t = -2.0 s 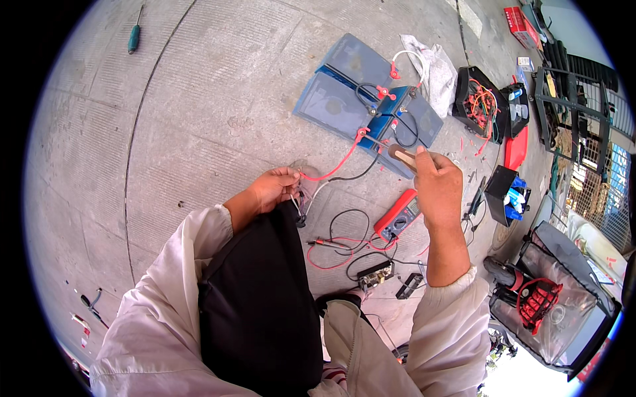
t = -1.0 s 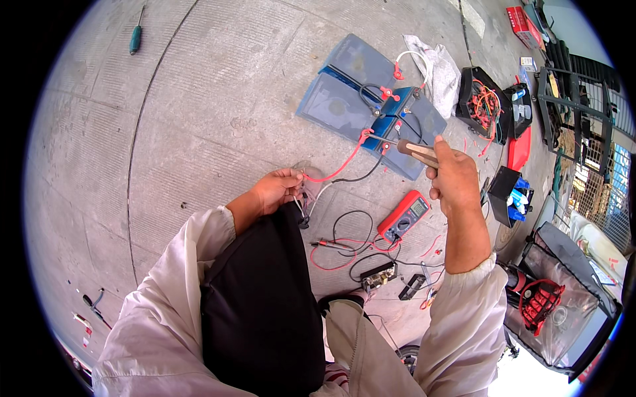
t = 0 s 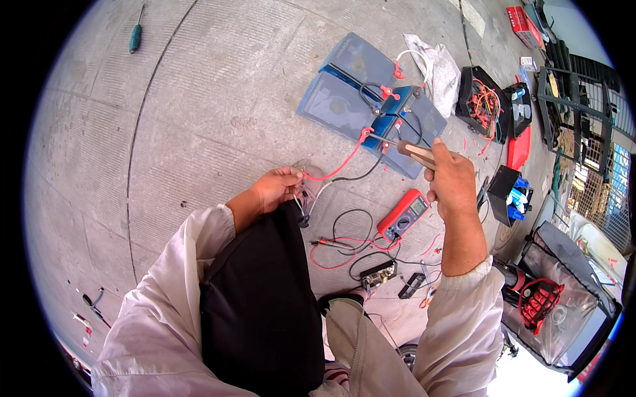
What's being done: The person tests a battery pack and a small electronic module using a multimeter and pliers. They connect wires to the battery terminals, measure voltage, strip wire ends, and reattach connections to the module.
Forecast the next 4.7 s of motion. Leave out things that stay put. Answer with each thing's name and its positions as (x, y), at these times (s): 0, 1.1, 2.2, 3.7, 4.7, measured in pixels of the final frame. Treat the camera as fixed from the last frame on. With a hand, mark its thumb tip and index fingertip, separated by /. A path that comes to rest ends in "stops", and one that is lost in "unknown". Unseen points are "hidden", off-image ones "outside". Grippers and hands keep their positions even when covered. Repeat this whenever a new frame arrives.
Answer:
brown-handled screwdriver: (406, 148) (403, 143) (406, 150) (401, 134) (415, 144)
right hand: (435, 140)/(424, 160) (412, 147)/(426, 133) (413, 149)/(426, 140) (409, 140)/(425, 129) (419, 156)/(425, 136)

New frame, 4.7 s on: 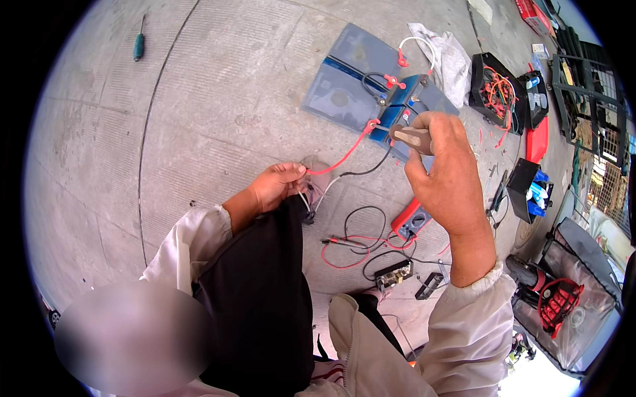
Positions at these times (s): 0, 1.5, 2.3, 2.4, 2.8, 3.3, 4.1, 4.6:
brown-handled screwdriver: (401, 133) (381, 231) (361, 189) stops
short red jumper wire: (343, 160) (353, 194) (376, 205) (377, 202) (374, 197) (366, 202) (378, 232) (379, 274)
black power socket with white leads: (310, 214) (321, 209) (330, 208) (331, 208) (331, 207) (333, 208) (351, 197) (335, 208)
left hand: (304, 167)/(302, 176) (322, 169)/(322, 175) (336, 178)/(335, 183) (335, 176)/(335, 180) (334, 172)/(337, 176) (337, 174)/(343, 173) (350, 228)/(348, 230) (340, 200)/(341, 204)
right hand: (421, 148)/(426, 127) (388, 251)/(381, 246) (407, 205)/(404, 202) (410, 204)/(407, 201) (403, 200)/(399, 196) (378, 214)/(381, 204) (363, 240)/(361, 247) (404, 256)/(392, 258)

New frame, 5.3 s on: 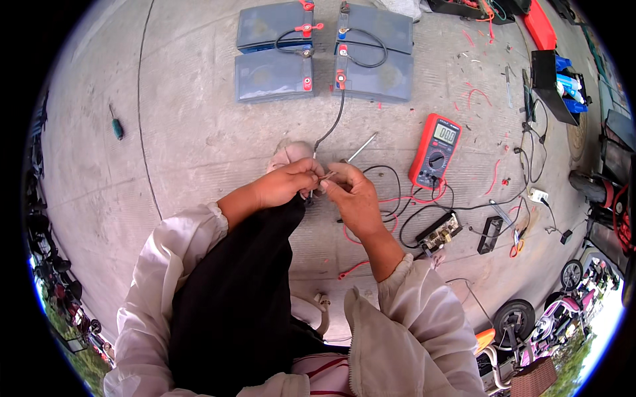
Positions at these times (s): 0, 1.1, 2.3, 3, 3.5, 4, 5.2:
left hand: (318, 178)/(324, 181) (318, 161)/(320, 161) (310, 168)/(312, 169) (304, 171)/(303, 166) (304, 172)/(306, 169) (303, 167)/(305, 167) (309, 162)/(312, 167)
right hand: (327, 182)/(328, 176) (376, 206)/(376, 203) (314, 167)/(314, 170) (313, 171)/(316, 171) (312, 171)/(315, 170) (307, 172)/(311, 171) (317, 169)/(316, 169)

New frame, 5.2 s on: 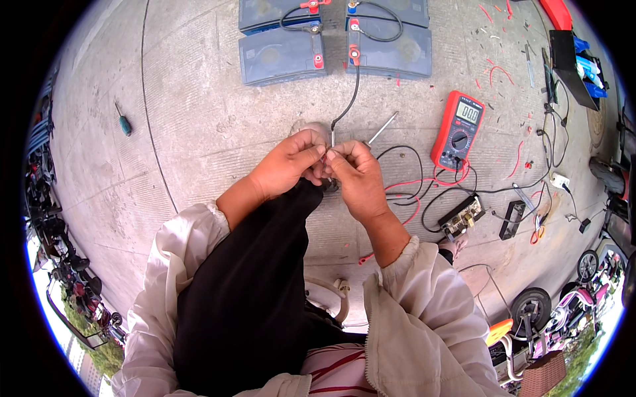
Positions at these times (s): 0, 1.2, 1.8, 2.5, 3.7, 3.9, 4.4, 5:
left hand: (323, 146)/(328, 152) (334, 181)/(335, 184) (331, 169)/(340, 169) (336, 163)/(344, 160) (334, 167)/(334, 166) (332, 164)/(331, 163) (327, 166)/(326, 164) (326, 166)/(324, 166)
right hand: (332, 153)/(331, 153) (354, 179)/(345, 171) (404, 163)/(408, 162) (364, 161)/(366, 155) (345, 165)/(341, 160) (343, 171)/(343, 151) (337, 174)/(334, 160) (341, 173)/(344, 170)

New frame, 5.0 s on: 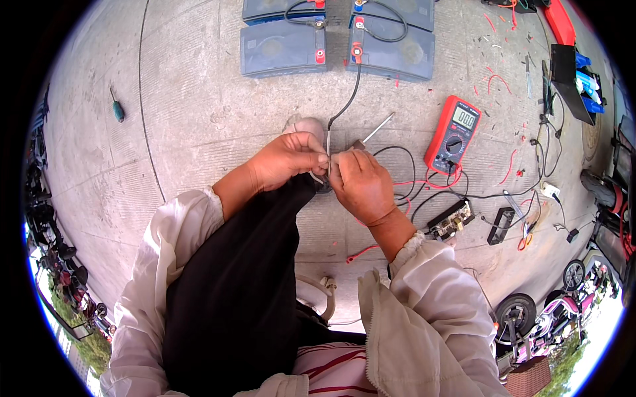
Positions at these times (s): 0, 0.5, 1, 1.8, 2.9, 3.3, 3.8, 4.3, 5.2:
brown-handled screwdriver: (359, 145) (359, 145) (359, 145) (359, 145) (359, 145) (359, 145) (365, 140) (405, 129) (302, 76)
black power socket with white leads: (324, 185) (324, 176) (322, 178) (320, 177) (315, 177) (318, 173) (323, 163) (329, 145) (312, 150)
left hand: (324, 158)/(321, 158) (325, 166)/(326, 166) (325, 168)/(326, 169) (322, 166)/(323, 166) (319, 160)/(322, 161) (315, 138)/(318, 138) (302, 104)/(309, 106) (304, 74)/(314, 77) (302, 80)/(311, 84)
right hand: (338, 166)/(341, 163) (336, 177)/(339, 173) (335, 169)/(338, 171) (331, 172)/(335, 168) (330, 156)/(331, 167) (350, 149)/(350, 151) (340, 168)/(342, 154) (423, 168)/(429, 145) (339, 101)/(339, 70)

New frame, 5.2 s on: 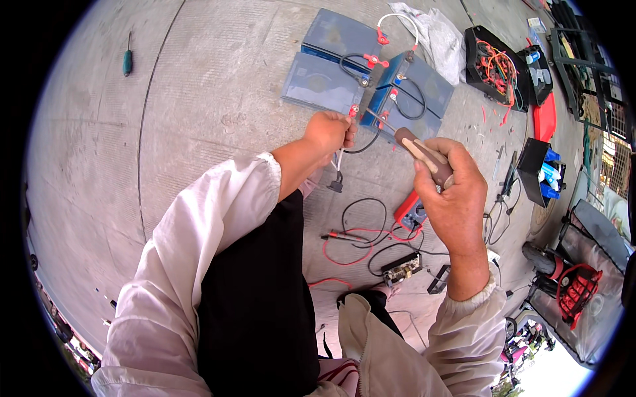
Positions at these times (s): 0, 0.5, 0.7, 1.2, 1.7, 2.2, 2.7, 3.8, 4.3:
brown-handled screwdriver: (405, 138) (397, 119) (386, 129) (378, 128) (394, 99) (390, 99) (391, 95) stops
black power socket with white leads: (336, 181) (352, 181) (349, 184) (347, 183) (360, 180) (356, 186) stops
right hand: (423, 166)/(433, 148) (420, 144)/(423, 123) (411, 150)/(413, 131) (400, 152)/(405, 131) (421, 113)/(413, 91) (421, 110)/(426, 90) (417, 93)/(435, 81) (404, 86)/(429, 83) (408, 77)/(425, 66)

